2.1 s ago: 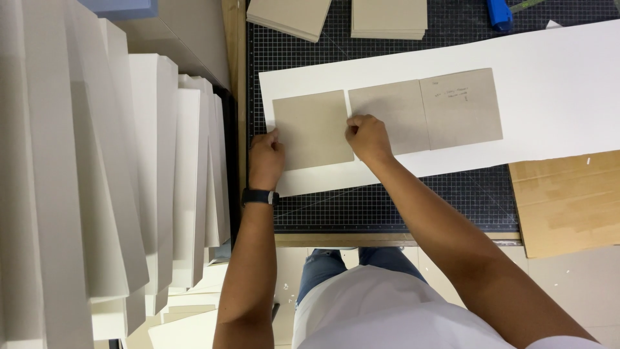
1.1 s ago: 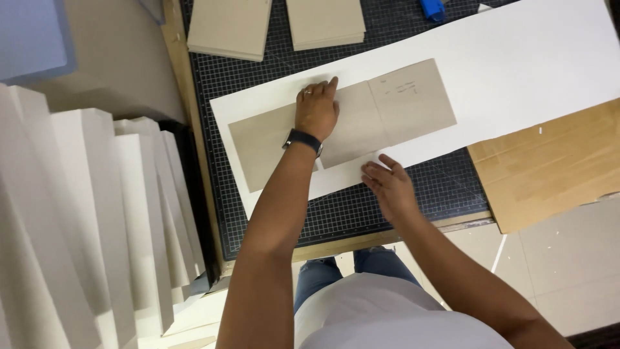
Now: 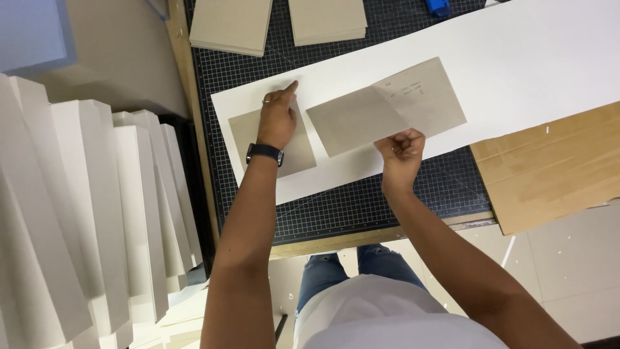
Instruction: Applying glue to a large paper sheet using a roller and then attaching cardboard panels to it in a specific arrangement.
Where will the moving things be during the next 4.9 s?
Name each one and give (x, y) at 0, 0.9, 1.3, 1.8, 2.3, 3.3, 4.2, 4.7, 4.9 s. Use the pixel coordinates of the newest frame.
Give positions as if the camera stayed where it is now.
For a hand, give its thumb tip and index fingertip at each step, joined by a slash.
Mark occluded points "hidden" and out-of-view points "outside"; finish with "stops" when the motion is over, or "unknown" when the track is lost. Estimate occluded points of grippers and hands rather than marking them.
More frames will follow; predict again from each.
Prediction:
plain square cardboard panel: (356, 121) (358, 93) (345, 117) stops
left hand: (288, 111)/(295, 85) (314, 122)/(306, 116) (311, 137)/(309, 130) (308, 142)/(306, 132) (308, 143)/(307, 132) (308, 140)/(301, 105) (304, 123)/(297, 99) (305, 123)/(290, 96) (305, 125)/(300, 105)
right hand: (378, 140)/(400, 130) (391, 89)/(399, 78) (379, 118)/(380, 105) stops

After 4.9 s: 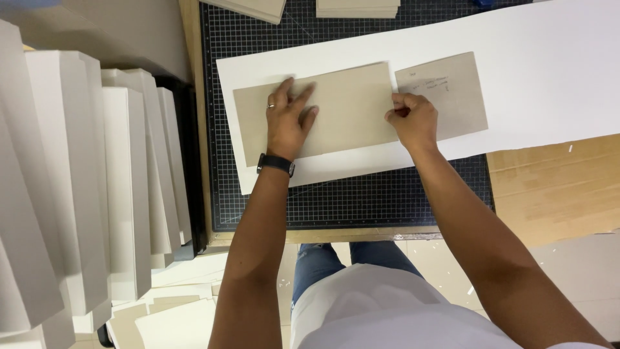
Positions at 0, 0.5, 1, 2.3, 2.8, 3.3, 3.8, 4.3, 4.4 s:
left hand: (314, 108)/(312, 85) (314, 109)/(311, 78) (315, 107)/(312, 77) (327, 122)/(319, 95) (328, 118)/(332, 93) (332, 139)/(328, 95) (380, 105)/(381, 75) (409, 137)/(396, 96) (421, 141)/(400, 103)
right hand: (391, 114)/(394, 99) (388, 118)/(394, 100) (388, 118)/(394, 100) (384, 118)/(394, 101) (380, 121)/(393, 101) (372, 133)/(388, 99) (387, 147)/(386, 135) (480, 104)/(488, 89) (480, 100)/(486, 87)

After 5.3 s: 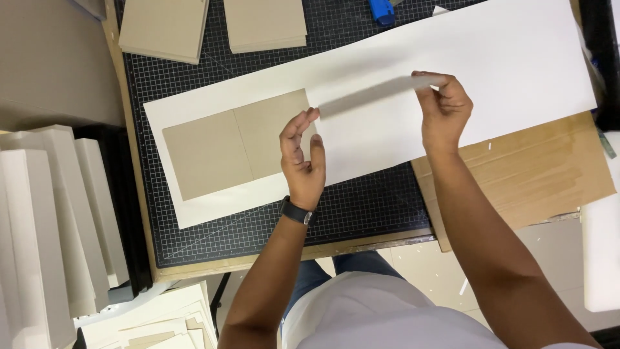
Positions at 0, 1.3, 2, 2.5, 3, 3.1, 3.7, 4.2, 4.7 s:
square cardboard panel with handwriting: (373, 94) (349, 110) (349, 111) (348, 109) (348, 110) (348, 110) (348, 111) (345, 111) (342, 109)
left hand: (314, 138)/(304, 112) (322, 134)/(316, 110) (311, 135)/(315, 115) (317, 139)/(310, 112) (322, 144)/(313, 112) (328, 154)/(314, 113) (327, 160)/(313, 111) (324, 136)/(314, 97) (325, 138)/(320, 100)
right hand: (417, 80)/(417, 75) (388, 112)/(386, 104) (388, 114)/(385, 103) (388, 113)/(386, 103) (385, 116)/(387, 105) (384, 117)/(387, 105) (381, 119)/(388, 105) (374, 121)/(386, 106) (374, 124)/(383, 106)

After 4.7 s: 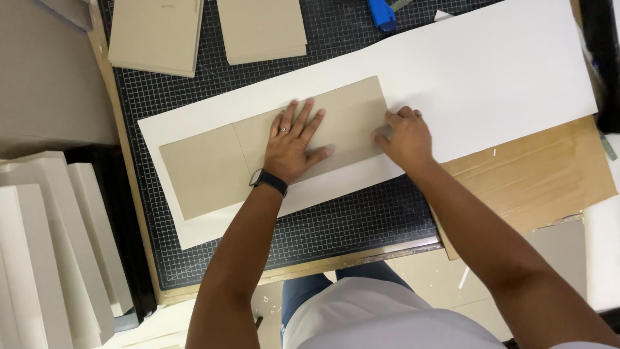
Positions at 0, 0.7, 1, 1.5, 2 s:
left hand: (330, 152)/(323, 113) (333, 152)/(322, 111) (331, 151)/(314, 108) (266, 158)/(237, 125) (271, 154)/(248, 121)
right hand: (378, 135)/(387, 116) (351, 120)/(361, 85) (352, 120)/(360, 84) (318, 138)/(319, 98) (280, 153)/(284, 109)

